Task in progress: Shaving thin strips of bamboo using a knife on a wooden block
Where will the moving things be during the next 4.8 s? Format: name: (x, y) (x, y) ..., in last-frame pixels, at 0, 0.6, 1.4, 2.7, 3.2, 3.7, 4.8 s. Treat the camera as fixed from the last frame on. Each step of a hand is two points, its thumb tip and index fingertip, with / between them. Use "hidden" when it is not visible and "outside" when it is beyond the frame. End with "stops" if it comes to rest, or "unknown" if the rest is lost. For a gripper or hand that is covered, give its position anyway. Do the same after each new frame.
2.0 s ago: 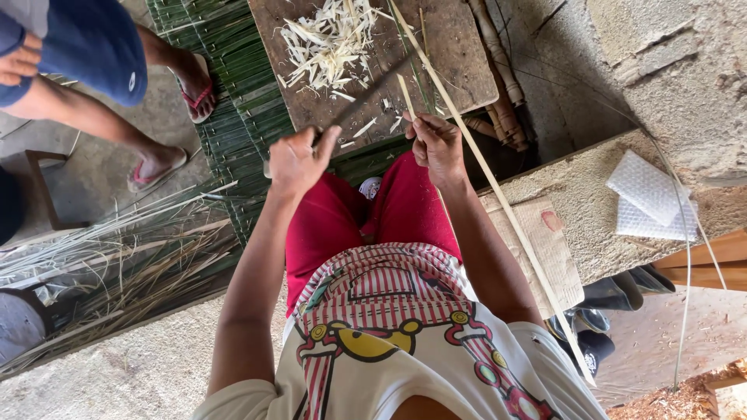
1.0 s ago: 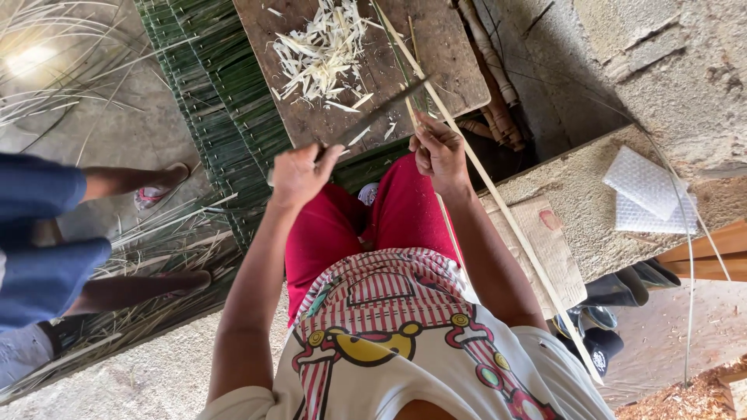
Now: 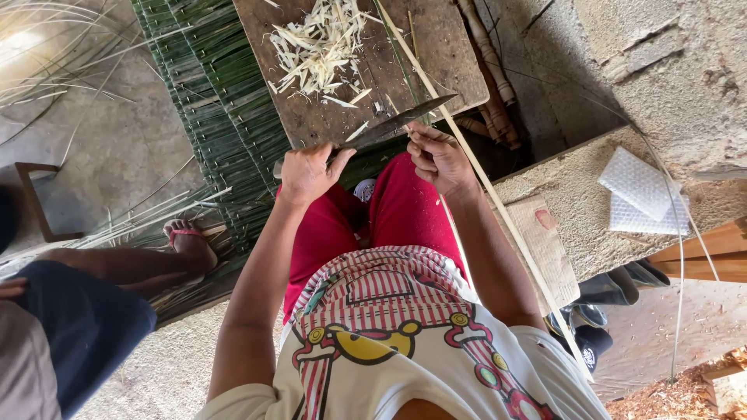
long dark knife: (376, 132) (384, 141) (383, 143) (389, 141) (367, 119) (351, 106) (281, 55)
short thin bamboo strip: (445, 207) (447, 206) (412, 112) (414, 115) (412, 123) (413, 126) (412, 134)
left hand: (350, 154)/(331, 156) (359, 160)/(342, 160) (357, 162)/(339, 163) (353, 158)/(338, 155) (341, 138)/(325, 138) (327, 136)/(312, 149) (276, 99)/(284, 116)
right hand: (413, 136)/(410, 124) (415, 131)/(411, 121) (422, 133)/(417, 128) (424, 132)/(422, 134) (418, 133)/(415, 128) (420, 136)/(416, 130) (421, 145)/(414, 140)

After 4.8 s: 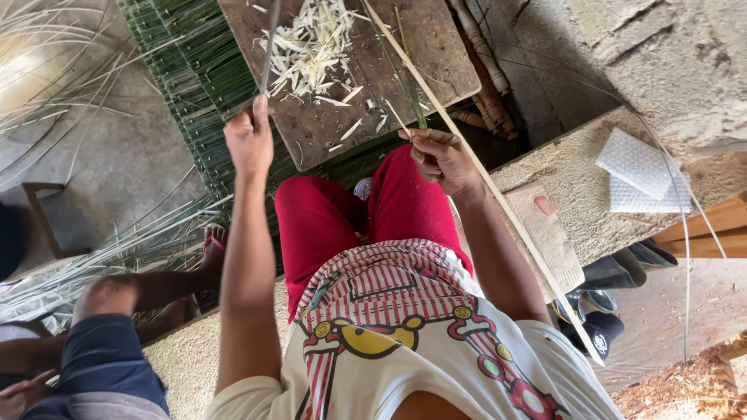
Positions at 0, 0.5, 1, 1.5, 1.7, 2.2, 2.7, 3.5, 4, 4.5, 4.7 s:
long dark knife: (268, 56) (385, 137) (286, 53) (331, 73) (344, 78) (363, 90) (393, 105) (400, 116) (398, 115) (392, 113) (389, 114)
short thin bamboo strip: (403, 126) (414, 101) (416, 112) (414, 114) (407, 105) (416, 106) (441, 170) (406, 109) (400, 109) (397, 109) (393, 108)
left hand: (266, 100)/(275, 117) (359, 158)/(334, 165) (278, 97)/(279, 121) (311, 124)/(306, 163) (319, 132)/(320, 164) (334, 140)/(340, 162) (360, 147)/(353, 150) (370, 126)/(364, 116) (367, 125)/(360, 115) (362, 124)/(354, 115) (358, 121)/(352, 115)
right hand: (413, 136)/(405, 132) (425, 133)/(419, 125) (424, 133)/(420, 123) (413, 126)/(413, 111) (406, 118)/(405, 100) (417, 113)/(421, 93) (422, 111)/(422, 97) (405, 127)/(405, 129) (400, 128)/(400, 133) (397, 126)/(401, 133) (393, 126)/(400, 136)

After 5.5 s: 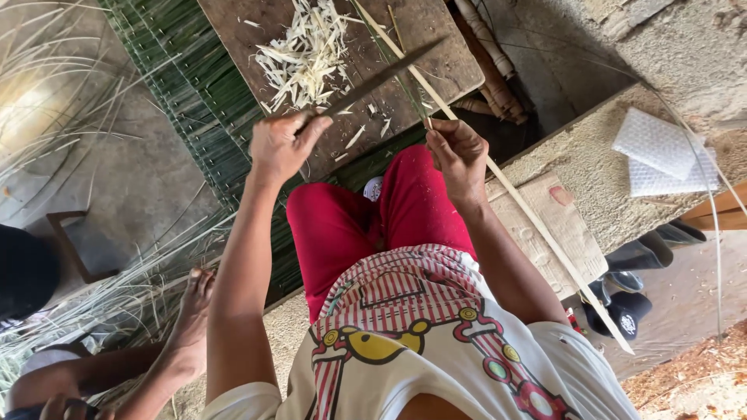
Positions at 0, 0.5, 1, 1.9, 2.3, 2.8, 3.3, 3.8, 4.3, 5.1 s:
long dark knife: (360, 91) (402, 146) (397, 145) (394, 137) (370, 103) (373, 111) (405, 135) (410, 137) (408, 136) (394, 120)
short thin bamboo strip: (430, 125) (423, 129) (426, 130) (433, 124) (440, 131) (452, 184) (420, 118) (417, 120) stops
left hand: (328, 120)/(321, 128) (372, 155)/(368, 143) (368, 154)/(362, 142) (364, 149)/(359, 138) (337, 137)/(331, 147) (339, 154)/(338, 159) (360, 161)/(358, 147) (367, 160)/(367, 145) (367, 161)/(366, 145) (354, 153)/(354, 147)
right hand: (428, 131)/(427, 125) (422, 156)/(427, 147) (421, 150)/(426, 156) (415, 144)/(423, 147) (440, 133)/(441, 113) (437, 110)/(432, 94) (419, 143)/(416, 134) (410, 147)/(418, 124) (407, 141)/(414, 127) (417, 127)/(411, 124)

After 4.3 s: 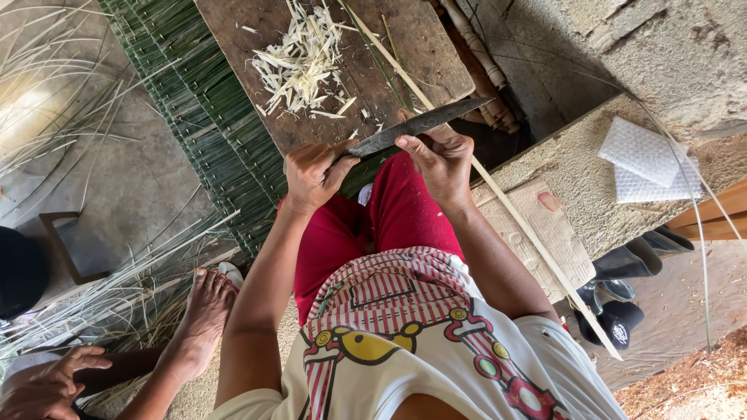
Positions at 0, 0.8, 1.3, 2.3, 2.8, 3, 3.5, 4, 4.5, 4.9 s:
long dark knife: (397, 133) (384, 119) (391, 136) (384, 119) (383, 128) (382, 130) (381, 134) (382, 130) (373, 125) (381, 132)
short thin bamboo strip: (406, 118) (406, 122) (398, 124) (448, 213) (393, 112) (393, 113) (393, 115) (395, 113) (403, 123) (395, 115)
left hand: (356, 156)/(356, 141) (345, 150)/(344, 144) (353, 157)/(353, 145) (347, 149)/(347, 144) (344, 156)/(342, 144) (343, 157)/(340, 146) (343, 160)/(339, 147) (345, 158)/(342, 145) (339, 154)/(334, 144) (345, 161)/(339, 148)
right hand: (396, 137)/(402, 124) (406, 124)/(400, 121) (397, 142)/(398, 148) (405, 125)/(394, 125) (404, 126)/(393, 122) (403, 133)/(396, 130) (405, 135)/(401, 121) (398, 130)/(397, 129) (395, 131)/(396, 121) (393, 135)/(393, 117)

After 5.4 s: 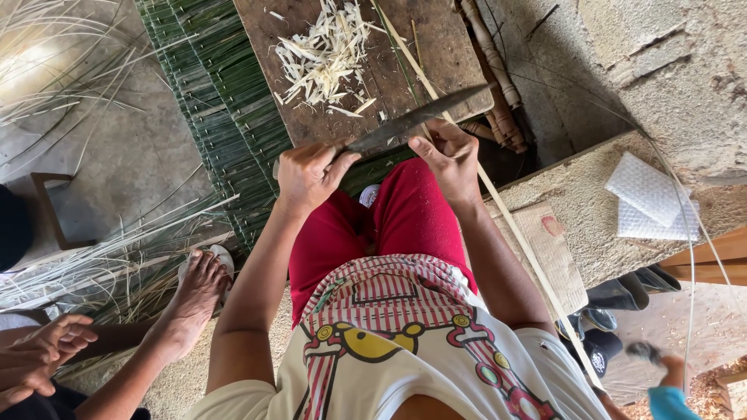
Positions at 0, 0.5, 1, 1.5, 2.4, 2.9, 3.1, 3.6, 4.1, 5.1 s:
short thin bamboo strip: (426, 132) (415, 122) (419, 119) (419, 118) (414, 120) (425, 133) (422, 126) (422, 138) (423, 136) (419, 143)
left hand: (354, 155)/(351, 144) (365, 158)/(361, 145) (359, 146)/(354, 136) (364, 155)/(362, 142) (367, 154)/(363, 143) (367, 152)/(364, 143) (357, 146)/(355, 138) (365, 156)/(362, 149) (365, 155)/(363, 147) (370, 158)/(368, 151)
right hand: (412, 136)/(418, 131) (418, 141)/(418, 127) (403, 125)/(408, 124) (415, 138)/(421, 127) (413, 136)/(417, 149) (408, 133)/(416, 145) (409, 130)/(414, 133) (411, 140)/(416, 151) (411, 134)/(413, 144) (405, 146)/(415, 157)

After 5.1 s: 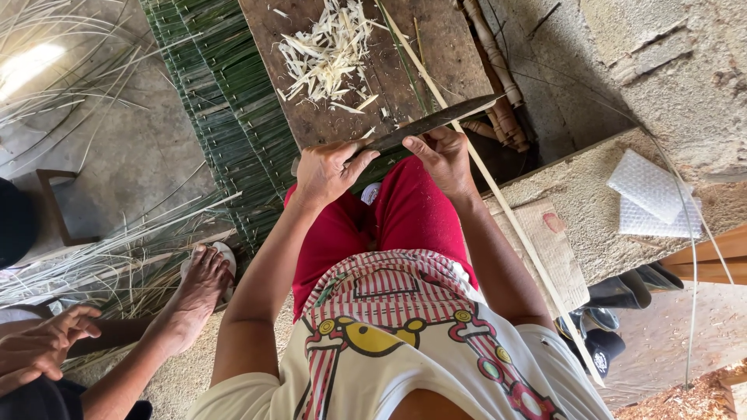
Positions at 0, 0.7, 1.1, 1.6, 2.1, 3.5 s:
long dark knife: (402, 134) (395, 82) (402, 99) (399, 60) (377, 35) (421, 101)
short thin bamboo strip: (421, 138) (415, 123) (411, 135) (446, 168) (440, 160) (490, 197)
left hand: (372, 152)/(371, 145) (366, 134)/(369, 143) (419, 131)/(413, 140) (406, 94)/(406, 96) (391, 70)/(389, 75) (384, 137)/(373, 151)
right hand: (408, 141)/(417, 152) (417, 138)/(413, 117) (413, 144)/(418, 103) (502, 242)/(495, 231) (498, 258)/(486, 268) (424, 134)/(417, 132)

